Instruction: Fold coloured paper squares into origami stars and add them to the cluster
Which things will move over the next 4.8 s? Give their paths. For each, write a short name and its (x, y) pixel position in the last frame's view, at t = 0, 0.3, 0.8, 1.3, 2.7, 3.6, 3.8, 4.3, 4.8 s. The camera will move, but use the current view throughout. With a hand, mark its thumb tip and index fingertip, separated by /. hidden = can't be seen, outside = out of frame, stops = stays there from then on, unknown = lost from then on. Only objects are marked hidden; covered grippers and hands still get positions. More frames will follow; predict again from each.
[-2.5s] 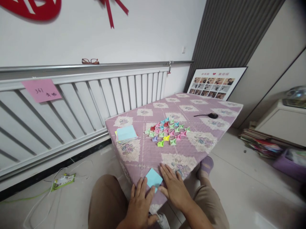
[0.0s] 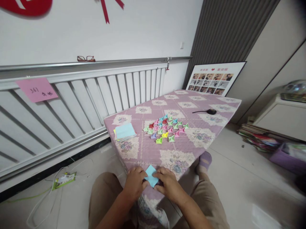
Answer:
left hand: (147, 182)/(148, 177) (148, 180)/(148, 178) (147, 180)/(148, 178) (147, 179)/(148, 178) (144, 172)/(142, 175) (143, 172)/(142, 173) (143, 172)/(145, 169) (149, 175)/(150, 173) (144, 178)/(148, 174)
right hand: (155, 187)/(152, 177) (155, 186)/(152, 177) (154, 183)/(152, 177) (155, 180)/(152, 177) (156, 171)/(158, 175) (155, 171)/(158, 173) (156, 171)/(158, 173) (160, 170)/(158, 171) (159, 179)/(151, 174)

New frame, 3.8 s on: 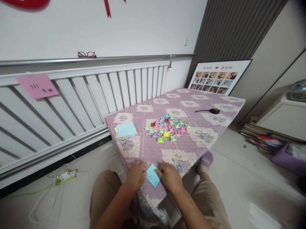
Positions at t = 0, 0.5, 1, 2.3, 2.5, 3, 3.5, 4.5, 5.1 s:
light blue folded origami paper: (153, 176) (154, 175) (153, 175) (151, 175) (151, 176) (151, 177) (153, 176) (154, 172) (154, 169)
left hand: (145, 172)/(146, 168) (150, 174)/(152, 173) (145, 177)/(149, 173) (145, 171)/(144, 175) (144, 171)/(143, 174) (149, 172)/(151, 171) (148, 174)/(151, 174) (149, 178)/(151, 174) (148, 172)/(151, 172)
right hand: (157, 170)/(160, 173) (162, 169)/(160, 170) (161, 178)/(153, 174) (154, 171)/(155, 174) (153, 171)/(155, 173) (154, 168)/(155, 169) (155, 164)/(156, 165) (159, 181)/(154, 175) (157, 175)/(154, 173)

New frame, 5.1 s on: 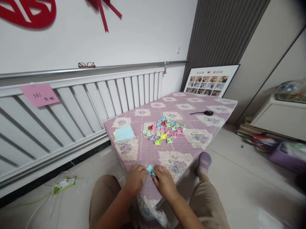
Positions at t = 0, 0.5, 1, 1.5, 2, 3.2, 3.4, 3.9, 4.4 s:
light blue folded origami paper: (151, 170) (153, 177) (151, 179) (152, 182) (152, 181) (151, 181) (151, 181) (150, 176) (147, 181)
left hand: (145, 173)/(148, 174) (146, 173)/(146, 178) (146, 175)/(146, 178) (146, 177)/(148, 177) (147, 186)/(152, 180) (144, 194)/(153, 186) (144, 193)/(153, 186) (145, 193)/(143, 178) (150, 185)/(149, 189)
right hand: (154, 176)/(151, 174) (156, 175)/(154, 179) (157, 176)/(154, 176) (157, 178)/(156, 181) (160, 184)/(154, 180) (155, 179)/(155, 178) (154, 179)/(153, 177) (154, 175)/(157, 180) (150, 182)/(154, 190)

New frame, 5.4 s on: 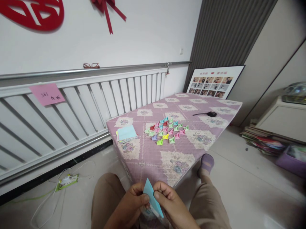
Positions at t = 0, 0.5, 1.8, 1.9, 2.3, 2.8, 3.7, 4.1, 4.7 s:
light blue folded origami paper: (153, 198) (151, 194) (150, 193) (150, 196) (152, 205) (156, 204) (153, 200) (150, 197) (146, 185)
left hand: (148, 198)/(150, 197) (149, 187)/(146, 194) (149, 192)/(150, 177) (148, 194)/(154, 185) (149, 201)/(151, 200) (149, 204)/(151, 200) (151, 196)/(147, 202) (151, 195)/(152, 200) (147, 187)/(148, 192)
right hand: (153, 190)/(153, 197) (152, 189)/(154, 194) (152, 201)/(150, 201) (152, 203)/(151, 203) (152, 201)/(157, 206) (156, 198)/(153, 204) (156, 195)/(156, 203) (152, 191)/(155, 199) (151, 190)/(153, 193)

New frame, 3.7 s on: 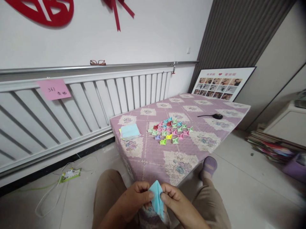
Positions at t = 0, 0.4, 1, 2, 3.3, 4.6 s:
light blue folded origami paper: (157, 198) (154, 194) (150, 183) (150, 182) (148, 178) (150, 193)
left hand: (155, 194)/(151, 200) (155, 193)/(156, 198) (151, 185)/(151, 190) (151, 183)/(150, 190) (149, 181)/(150, 185) (151, 199)/(155, 198)
right hand: (160, 193)/(160, 201) (157, 189)/(158, 197) (156, 188)/(157, 191) (155, 190)/(159, 196) (157, 186)/(158, 191) (152, 201)/(153, 196)

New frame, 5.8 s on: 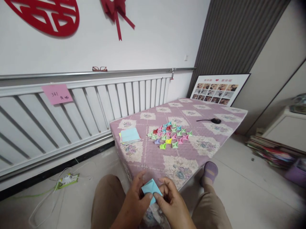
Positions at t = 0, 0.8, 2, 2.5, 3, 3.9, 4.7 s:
light blue folded origami paper: (152, 190) (157, 197) (156, 197) (148, 195) (152, 185) (154, 181) (154, 183)
left hand: (152, 196)/(147, 172) (156, 202)/(157, 209) (156, 208)/(160, 207) (150, 202)/(151, 205) (152, 193)/(152, 184) (149, 181)/(151, 179) (149, 180)/(149, 183)
right hand: (155, 191)/(156, 183) (159, 187)/(160, 195) (153, 195)/(155, 201) (152, 196)/(154, 202) (155, 184)/(156, 187) (160, 181)/(157, 181) (159, 183)/(158, 187)

